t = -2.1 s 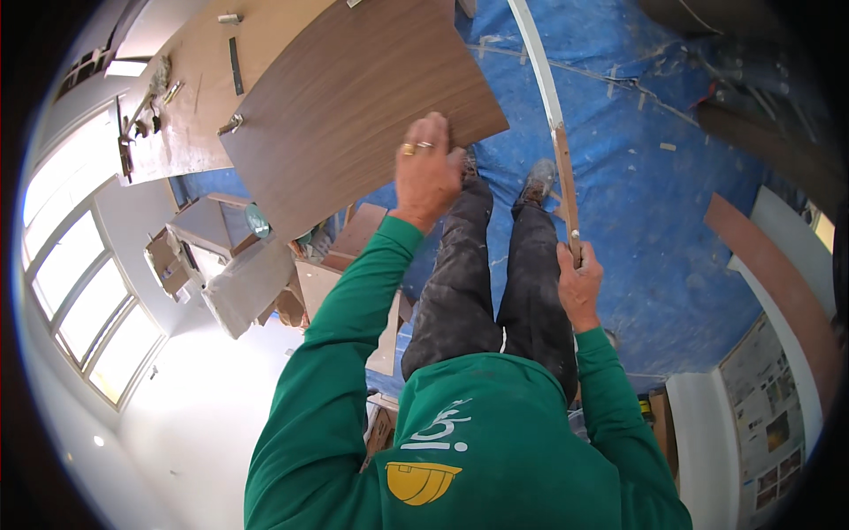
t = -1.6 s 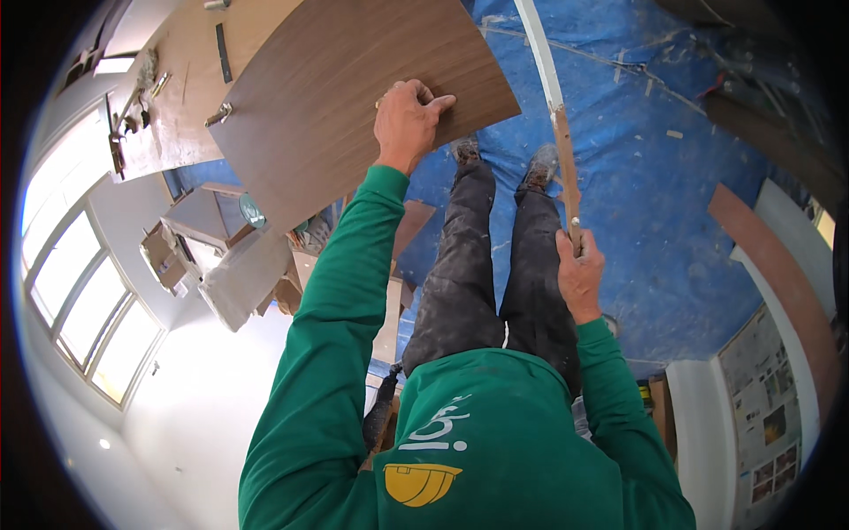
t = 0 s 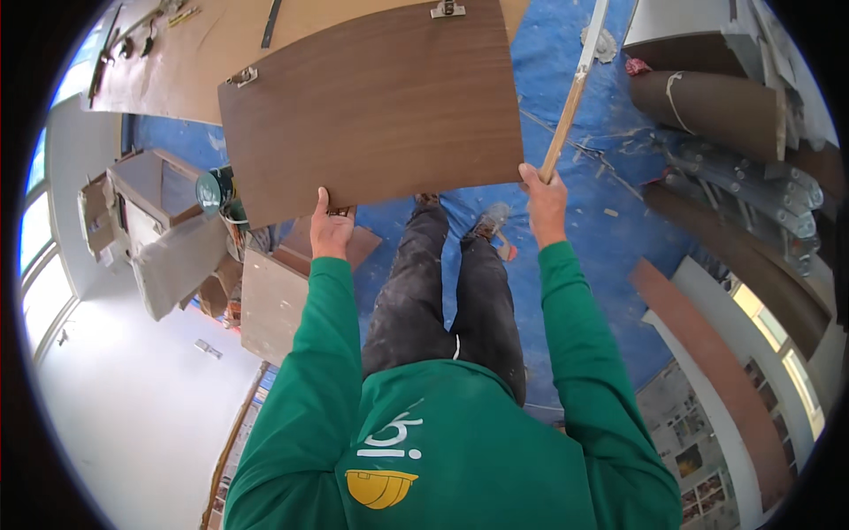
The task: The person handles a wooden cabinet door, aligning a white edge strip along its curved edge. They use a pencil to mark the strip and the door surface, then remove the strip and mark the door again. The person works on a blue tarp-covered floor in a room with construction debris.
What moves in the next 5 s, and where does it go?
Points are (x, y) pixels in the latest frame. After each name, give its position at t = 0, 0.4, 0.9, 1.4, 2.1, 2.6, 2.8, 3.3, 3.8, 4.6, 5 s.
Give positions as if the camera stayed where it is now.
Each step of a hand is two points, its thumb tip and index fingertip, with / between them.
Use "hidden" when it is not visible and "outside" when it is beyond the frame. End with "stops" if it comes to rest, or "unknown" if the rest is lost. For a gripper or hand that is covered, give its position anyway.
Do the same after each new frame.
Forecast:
brown cabinet door with hinges: (374, 113) (347, 129) (295, 85) (302, 4) outside outside outside outside (337, 121) (366, 128) (363, 117)
white and wood edge strip: (578, 86) (610, 80) outside hidden hidden hidden hidden hidden (627, 75) (524, 136) (507, 137)
left hand: (317, 188)/(327, 184) (288, 196)/(292, 188) (199, 118)/(210, 115) (179, 6)/(198, 22) outside/(202, 6) outside/(204, 3) outside outside/(198, 3) (252, 194)/(265, 183) (304, 191)/(314, 201) (445, 173)/(445, 174)
right hand: (524, 166)/(527, 165) (533, 177)/(549, 183) (569, 82)/(579, 93) outside outside outside outside outside (540, 207)/(545, 218) (501, 241)/(510, 248) (500, 254)/(506, 253)

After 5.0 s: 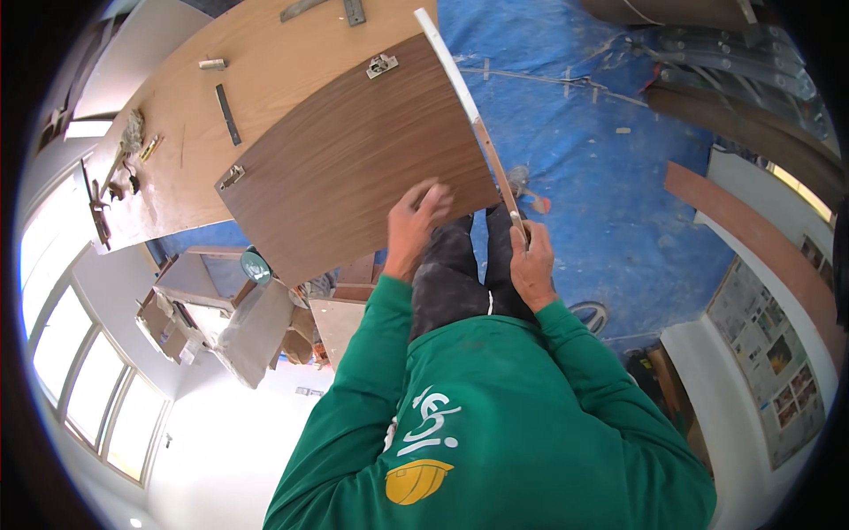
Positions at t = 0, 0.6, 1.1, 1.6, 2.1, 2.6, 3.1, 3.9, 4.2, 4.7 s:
white and wood edge strip: (476, 123) (485, 149) (478, 158) (484, 221) (443, 140) (443, 131) (448, 140) (459, 155) stops
left hand: (434, 186)/(438, 182) (481, 150)/(488, 146) (484, 173)/(485, 158) (474, 235)/(497, 224) (441, 177)/(437, 142) (450, 145)/(430, 99) (448, 136)/(430, 92) (442, 124)/(425, 82) unknown
right hand: (514, 231)/(521, 226) (506, 263)/(528, 251) (519, 269)/(530, 257) (548, 265)/(522, 261) (478, 227)/(480, 204) (476, 234)/(492, 219) (475, 227)/(484, 216) (483, 218)/(486, 206) stops

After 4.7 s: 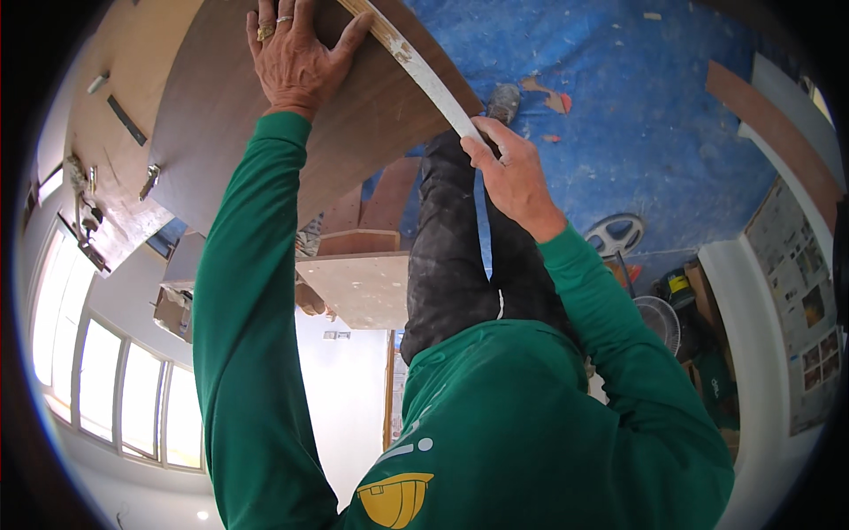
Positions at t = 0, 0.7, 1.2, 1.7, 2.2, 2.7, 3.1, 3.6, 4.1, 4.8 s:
white and wood edge strip: (395, 44) (381, 22) stops
small white stub: hidden hidden hidden hidden hidden hidden hidden (115, 73) (111, 102) hidden
left hand: (364, 15)/outside (373, 16)/outside (376, 13)/outside (392, 17)/outside (207, 67)/(176, 78) (218, 67)/(189, 75) (219, 69)/(189, 77) (220, 69)/(191, 76) (225, 82)/(197, 86) (205, 77)/(174, 85)
right hand: (467, 142)/(468, 127) (437, 192)/(438, 140) (424, 181)/(414, 117) (411, 163)/(410, 105) (102, 78)/(108, 48) unknown

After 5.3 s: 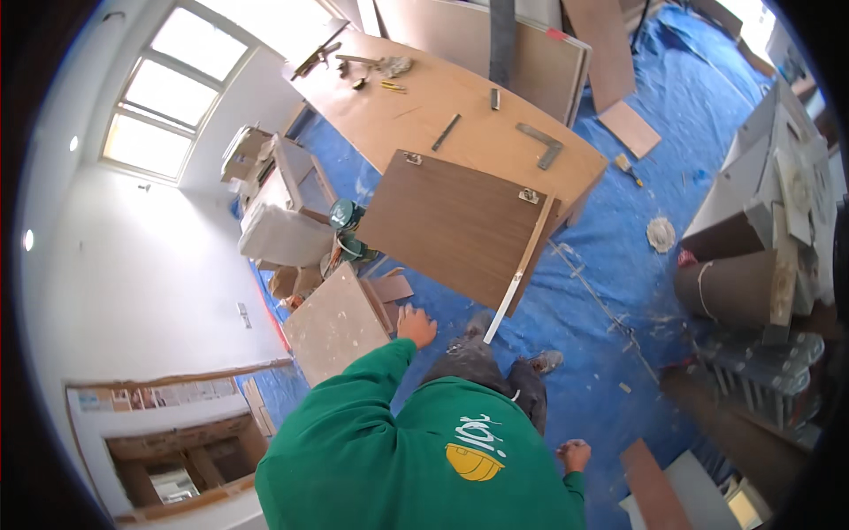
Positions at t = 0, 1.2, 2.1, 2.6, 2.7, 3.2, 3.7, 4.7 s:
left hand: (435, 323)/(420, 312) (570, 240)/(571, 244) (593, 246)/(588, 265) (631, 150)/(628, 166) (633, 115)/(624, 127) outside outside (594, 126)/(598, 141)
right hand: (568, 444)/(565, 442) (668, 270)/(662, 275) (767, 204)/(773, 203) (722, 141)/(727, 143) (711, 120)/(716, 120) (562, 75)/(562, 75) (575, 64)/(578, 65) (561, 53)/(563, 53)

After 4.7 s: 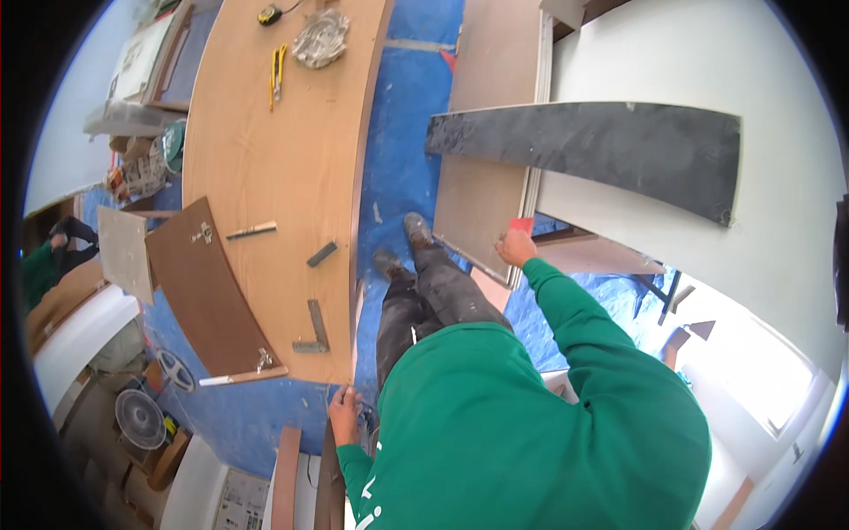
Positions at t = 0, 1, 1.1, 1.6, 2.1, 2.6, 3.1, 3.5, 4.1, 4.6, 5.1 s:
small white stub: hidden (416, 136) (403, 127) (368, 77) hidden hidden hidden hidden (282, 79) hidden hidden
yellow pencil: (272, 91) (272, 91) (272, 91) (272, 91) (272, 91) (272, 91) (272, 91) (272, 91) (257, 114) (247, 132) hidden
left hand: (350, 390)/(349, 386) (366, 400)/(365, 397) (370, 404)/(369, 400) (412, 414)/(415, 413) (417, 419)/(422, 414) (376, 447)/(382, 441) (366, 439)/(369, 433) (379, 428)/(384, 428) (447, 454)/(447, 452) (350, 412)/(352, 410) (229, 371)/(225, 377)
right hand: (494, 244)/(501, 240) (389, 160)/(392, 146) (372, 146)/(376, 131) (351, 95)/(352, 93) (450, 214)/(451, 210) (421, 342)/(426, 329) (461, 355)/(465, 352) (394, 276)/(410, 267) (290, 92)/(284, 87) (263, 139)/(252, 138) (304, 369)/(293, 354)

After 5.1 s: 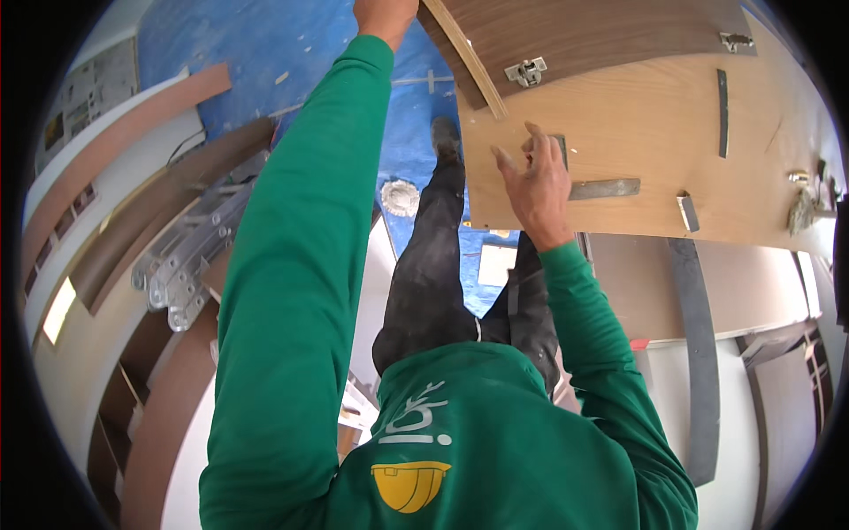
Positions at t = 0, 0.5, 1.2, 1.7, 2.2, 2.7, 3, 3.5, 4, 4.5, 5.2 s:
white and wood edge strip: (444, 24) (421, 43) (415, 25) (402, 31) (396, 32) (406, 18) (411, 23) (429, 30) (431, 29) (432, 29) (427, 22)
left hand: outside outside (404, 0)/outside (390, 15)/(389, 16) (400, 25)/(389, 25) (409, 6)/(399, 8) (410, 6)/(399, 8) (404, 4)/(394, 6) (404, 3)/(391, 4) (406, 3)/(390, 3) (417, 13)/outside
right hand: (499, 153)/(526, 131) (482, 157)/(491, 136) (484, 150)/(492, 130) (481, 174)/(476, 187) (480, 170)/(483, 168) (480, 152)/(482, 148) (482, 153)/(486, 152) (488, 148)/(485, 145) (492, 145)/(487, 144) stops

